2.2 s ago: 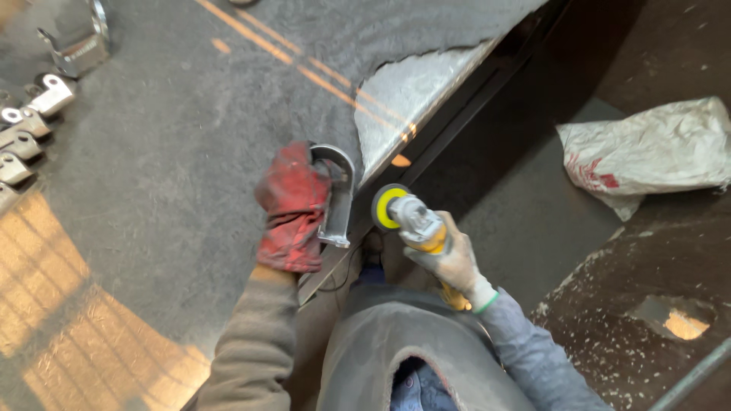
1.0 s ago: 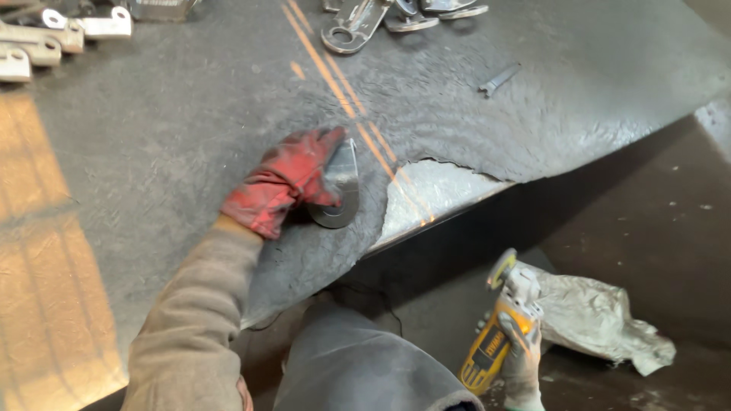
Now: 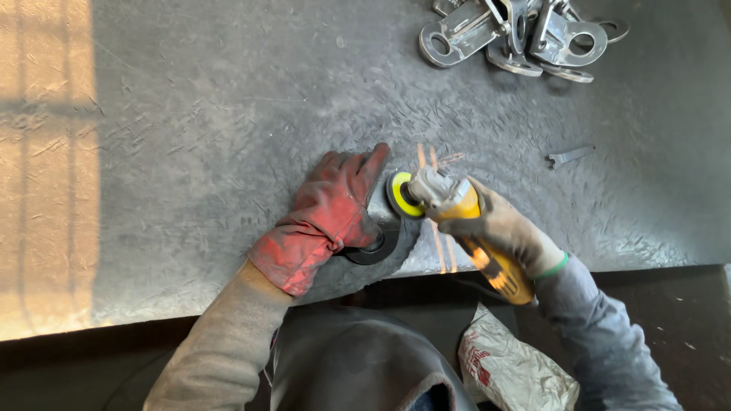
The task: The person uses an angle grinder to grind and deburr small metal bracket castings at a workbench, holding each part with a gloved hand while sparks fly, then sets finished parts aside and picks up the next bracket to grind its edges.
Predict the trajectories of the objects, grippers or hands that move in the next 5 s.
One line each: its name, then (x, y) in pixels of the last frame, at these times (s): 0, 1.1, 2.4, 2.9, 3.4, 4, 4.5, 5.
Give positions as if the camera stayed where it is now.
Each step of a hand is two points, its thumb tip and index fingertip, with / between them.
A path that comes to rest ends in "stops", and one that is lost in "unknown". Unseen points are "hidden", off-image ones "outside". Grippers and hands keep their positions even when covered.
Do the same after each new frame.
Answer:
yellow angle grinder: (466, 226) (517, 315) (451, 288) (463, 257) (434, 289) (456, 238) (441, 279) (439, 275)
bent steel bracket with round hole: (377, 219) (404, 203) (383, 203) (381, 198) (382, 190) (374, 186) (377, 182) (373, 177)
left hand: (371, 239)/(378, 148) (422, 221)/(411, 181) (394, 187)/(365, 176) (390, 177)/(367, 167) (390, 154)/(363, 143) (375, 169)/(340, 171) (371, 164)/(341, 169) (364, 167)/(337, 171)
right hand: (443, 231)/(440, 201) (496, 318)/(513, 287) (428, 312)/(443, 266) (440, 272)/(462, 215) (413, 309)/(429, 267) (435, 235)/(439, 202) (421, 295)/(438, 253) (426, 288)/(448, 250)

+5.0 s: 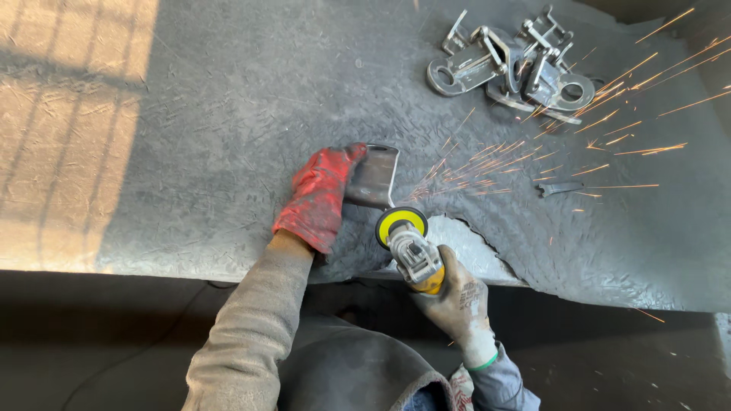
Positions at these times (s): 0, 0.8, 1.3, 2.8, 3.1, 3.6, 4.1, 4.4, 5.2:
yellow angle grinder: (424, 274) (448, 279) (423, 271) hidden (467, 287) (403, 211) (401, 242) (447, 232) (465, 246)
bent steel bracket with round hole: (372, 176) (372, 188) (372, 185) (378, 189) (369, 190) (364, 189) (358, 189) (354, 190) (387, 177)
left hand: (366, 164)/(341, 168) (370, 167)/(347, 166) (368, 163)/(348, 163) (361, 214)/(346, 176) (354, 207)/(350, 172) (345, 192)/(347, 173) (348, 202)/(341, 180) (347, 211)/(345, 188) (414, 212)/(414, 173)
right hand: (410, 285)/(435, 251) (440, 265)/(443, 250) (399, 287)/(414, 250) unknown

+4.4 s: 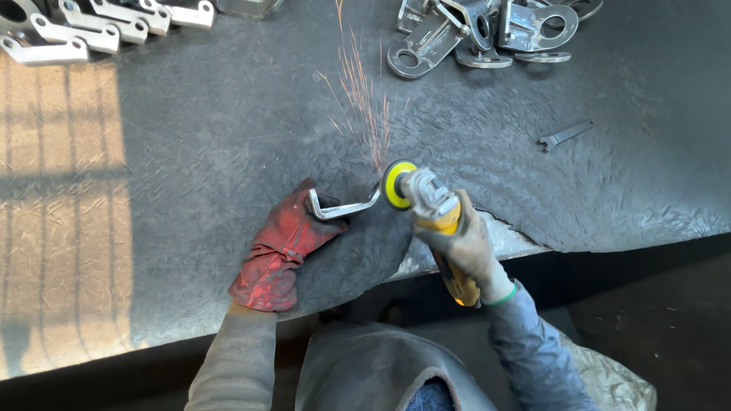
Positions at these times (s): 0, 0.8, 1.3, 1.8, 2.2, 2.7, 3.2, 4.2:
yellow angle grinder: (442, 226) (469, 231) (471, 240) (496, 227) (473, 238) (416, 273) (417, 229) (469, 243)
bent steel bracket with round hole: (343, 208) (360, 195) (405, 217) (428, 236) (381, 216) (338, 196) (332, 200) (327, 178)
left hand: (341, 229)/(333, 208) (398, 219)/(386, 181) (403, 235)/(394, 197) (389, 263)/(415, 222) (388, 224)/(383, 211) (337, 199)/(323, 182) (335, 200)/(311, 181) (386, 236)/(356, 206)
right hand: (415, 231)/(430, 199) (478, 206)/(461, 195) (474, 219)/(461, 209) (474, 254)/(468, 203) (453, 244)/(446, 208) (403, 278)/(399, 241) (403, 209)/(399, 199) (464, 233)/(458, 211)

